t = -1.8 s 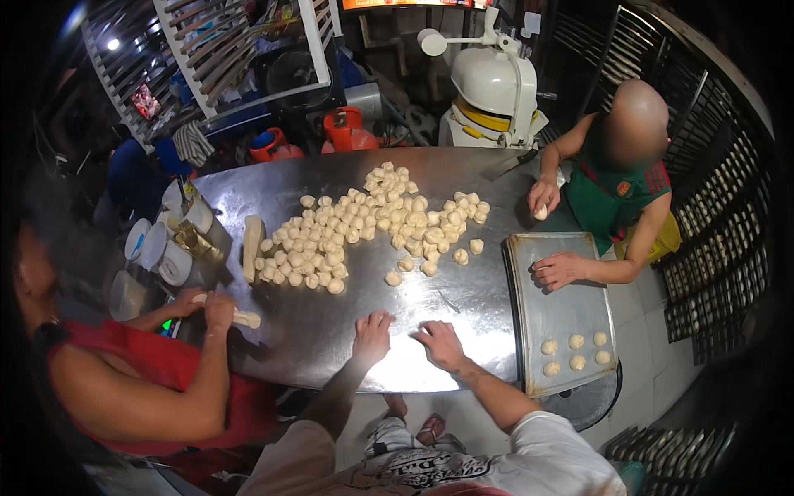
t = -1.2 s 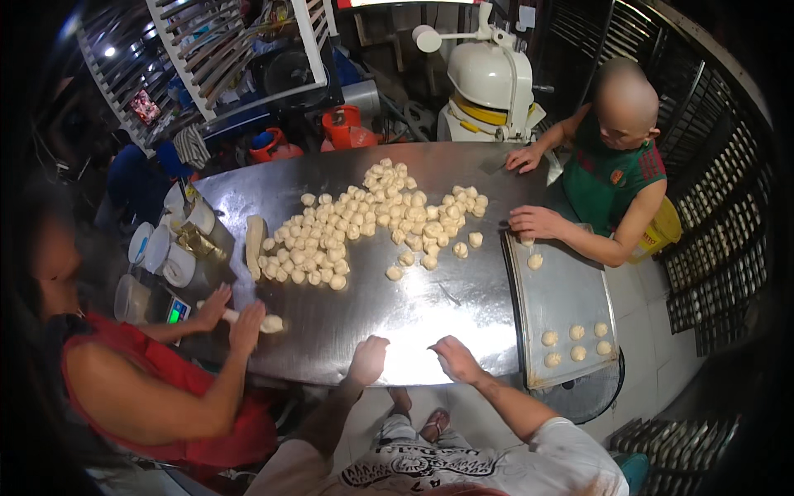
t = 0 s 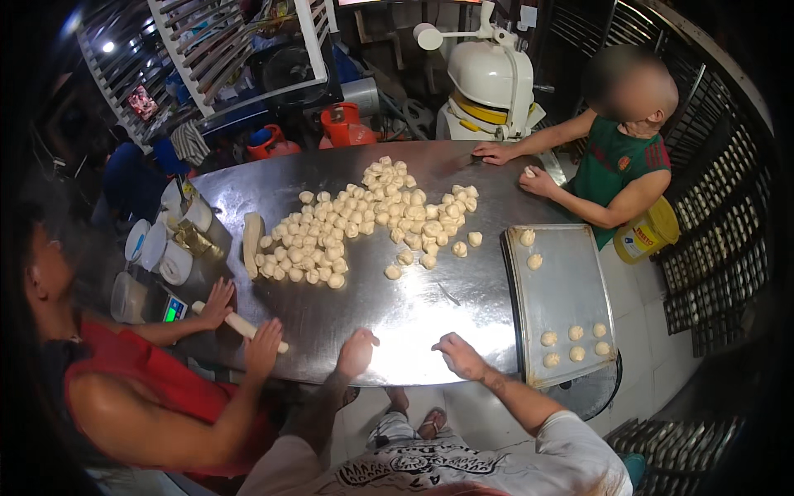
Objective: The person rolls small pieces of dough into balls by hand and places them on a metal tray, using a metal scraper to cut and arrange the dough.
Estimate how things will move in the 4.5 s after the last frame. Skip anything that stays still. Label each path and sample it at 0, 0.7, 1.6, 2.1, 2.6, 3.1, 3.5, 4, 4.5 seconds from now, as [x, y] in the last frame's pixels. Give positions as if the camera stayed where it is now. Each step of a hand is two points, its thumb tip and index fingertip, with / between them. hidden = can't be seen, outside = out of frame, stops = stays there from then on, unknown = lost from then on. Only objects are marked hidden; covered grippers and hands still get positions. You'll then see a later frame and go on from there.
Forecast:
small metal knife: [448, 294] [448, 294] [448, 294] [448, 294] [449, 336] [442, 339] [438, 334] [381, 332] [388, 337]
left hand: [370, 346]/[375, 344] [380, 350]/[387, 347] [387, 319]/[392, 315] [391, 325]/[394, 318] [430, 344]/[423, 326] [434, 341]/[428, 329] [438, 346]/[432, 330] [383, 341]/[366, 324] [388, 345]/[377, 326]
right hand: [443, 352]/[433, 348] [435, 351]/[427, 347] [425, 318]/[419, 311] [427, 314]/[436, 304] [453, 350]/[460, 347] [454, 358]/[445, 343] [448, 350]/[441, 334] [399, 344]/[389, 329] [405, 351]/[395, 335]

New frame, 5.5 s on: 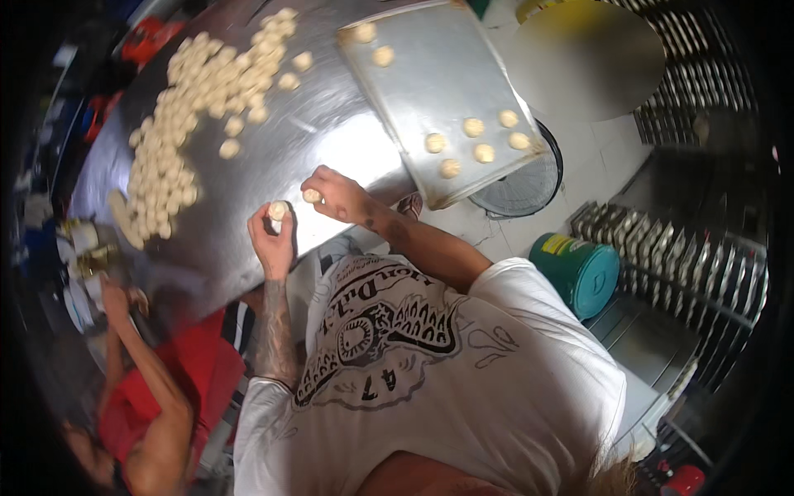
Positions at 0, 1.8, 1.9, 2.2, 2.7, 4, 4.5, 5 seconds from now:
small dough ball: [311, 196] [465, 103] stops
small dough ball: [278, 211] [418, 115] stops
left hand: [287, 215]/[270, 206] [269, 199]/[269, 194] [275, 203]/[275, 198] [267, 195]/[267, 187] [269, 215]/[269, 206] [262, 214]/[263, 206] [251, 196]/[252, 190] [256, 208]/[258, 202]
right hand: [318, 203]/[306, 188] [293, 201]/[281, 199] [303, 202]/[290, 200] [290, 185]/[279, 184] [303, 194]/[293, 192] [318, 178]/[307, 184] [291, 170]/[283, 169] [296, 188]/[286, 188]

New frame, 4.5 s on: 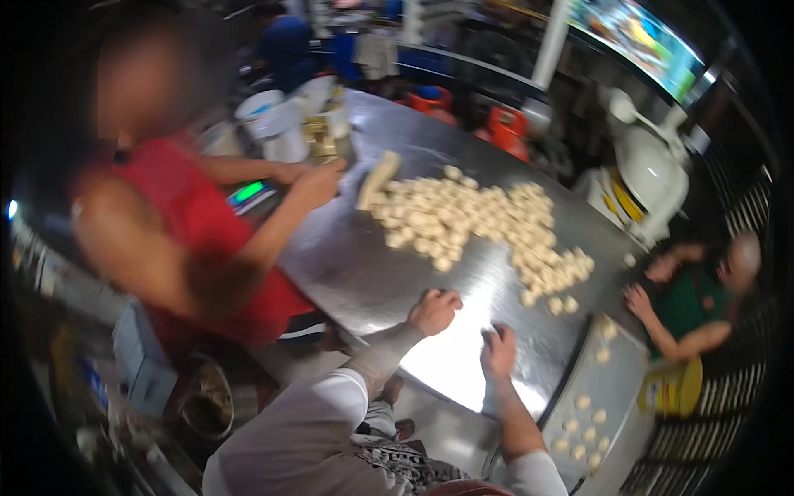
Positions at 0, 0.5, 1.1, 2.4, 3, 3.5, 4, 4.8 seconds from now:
small metal knife: hidden hidden hidden hidden [503, 380] [493, 391] [495, 372] [447, 342]
left hand: [447, 317]/[453, 315] [441, 326]/[447, 326] [433, 332]/[440, 333] [448, 341]/[454, 335] [472, 374]/[477, 353] [478, 375]/[483, 359] [478, 381]/[479, 368] [433, 352]/[437, 327]
right hand: [488, 341]/[486, 335] [476, 353]/[474, 346] [489, 363]/[484, 358] [492, 342]/[498, 338] [497, 391]/[501, 386] [489, 396]/[490, 382] [490, 386]/[491, 372] [449, 361]/[448, 345]

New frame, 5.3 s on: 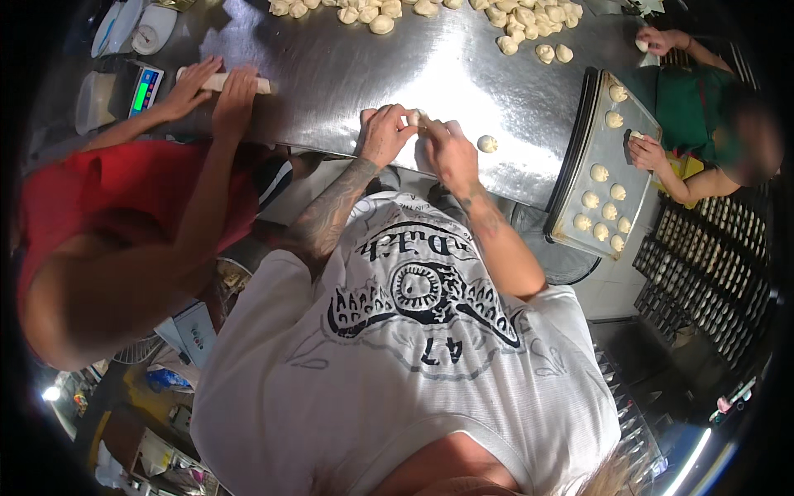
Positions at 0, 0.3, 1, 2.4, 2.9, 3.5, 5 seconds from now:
small metal knife: [424, 120] [515, 133] [529, 128] stops
small dough ball: [488, 144] [488, 144] [629, 213] stops
small dough ball: [413, 118] [416, 118] [590, 147] [607, 151] stops
left hand: [415, 133]/[408, 115] [419, 142]/[411, 104] [584, 156]/[585, 131] [410, 104]/[401, 87] [414, 102]/[419, 96] [415, 106]/[420, 98] [421, 90]/[431, 87]
right hand: [433, 143]/[428, 125] [512, 160]/[514, 141] [620, 205]/[632, 204] [485, 100]/[494, 94] [466, 134]/[465, 127] [460, 123]/[455, 112] [470, 113]/[465, 99]

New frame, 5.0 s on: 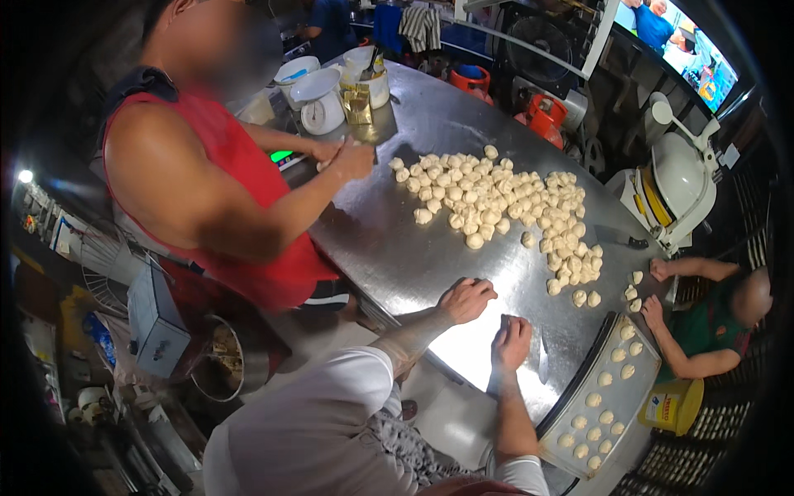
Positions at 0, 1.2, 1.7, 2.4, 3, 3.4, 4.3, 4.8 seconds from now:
small metal knife: [542, 357] [542, 357] [542, 357] [542, 357] [542, 357] [531, 361] [518, 363] [491, 333]
left hand: [475, 303]/[484, 304] [477, 308]/[484, 302] [462, 319]/[469, 318] [470, 313]/[477, 311] [472, 312]/[478, 301] [491, 351]/[497, 331] [496, 355]/[501, 337] [466, 327]/[464, 294]
right hand: [504, 334]/[505, 321] [503, 332]/[505, 322] [501, 338]/[502, 330] [496, 333]/[501, 325] [538, 358]/[549, 357] [517, 378]/[519, 376] [506, 377]/[510, 359] [490, 351]/[493, 333]

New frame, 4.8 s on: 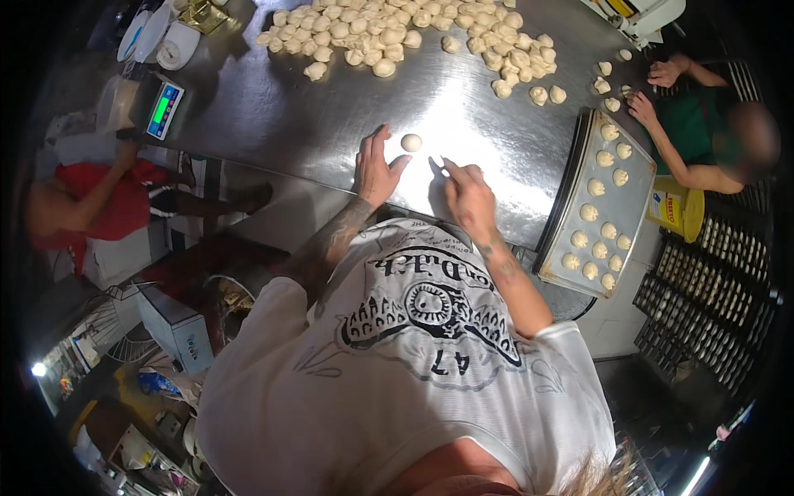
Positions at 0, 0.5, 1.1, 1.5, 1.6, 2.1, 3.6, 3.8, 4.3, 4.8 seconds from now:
small metal knife: [437, 166] [411, 136] [485, 185] [509, 149] stops
small dough ball: [471, 172] [472, 173] [472, 173] [458, 166] [481, 174] [638, 222] [630, 224] stops
small dough ball: [411, 143] [407, 148] [415, 148] [410, 144] [449, 151] [612, 200] [615, 208] stops
left hand: [416, 161]/[397, 129] [415, 161]/[411, 144] [418, 164]/[410, 144] [414, 155]/[406, 137] [448, 158]/[440, 140] [604, 210]/[613, 192] [404, 127]/[403, 118] [386, 136]/[392, 128] [390, 118]/[395, 110] [390, 125]/[398, 117]
right hand: [451, 181]/[445, 161] [428, 167]/[423, 147] [490, 205]/[488, 181] [452, 177]/[454, 161] [473, 182]/[476, 163] [635, 221]/[648, 220] [437, 142]/[432, 126] [448, 159]/[442, 149] [448, 139]/[442, 132] [443, 146]/[439, 137]

